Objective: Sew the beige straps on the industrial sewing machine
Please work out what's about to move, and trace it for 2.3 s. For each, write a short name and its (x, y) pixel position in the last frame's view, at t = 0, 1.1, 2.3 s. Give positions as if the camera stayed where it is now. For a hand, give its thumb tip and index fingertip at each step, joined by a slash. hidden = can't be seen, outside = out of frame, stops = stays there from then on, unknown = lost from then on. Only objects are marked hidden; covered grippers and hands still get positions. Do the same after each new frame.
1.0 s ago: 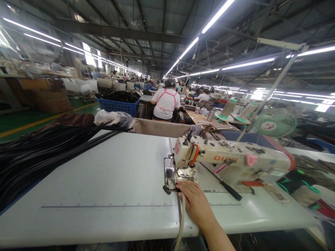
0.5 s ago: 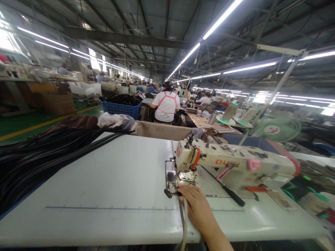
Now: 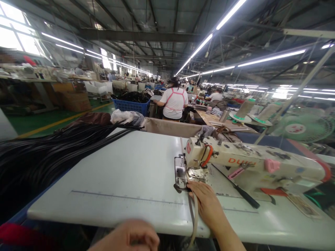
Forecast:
long beige strap: (196, 208) (195, 208) (194, 225)
left hand: (141, 221)/(143, 212) (101, 183)/(106, 180) (196, 249)/outside

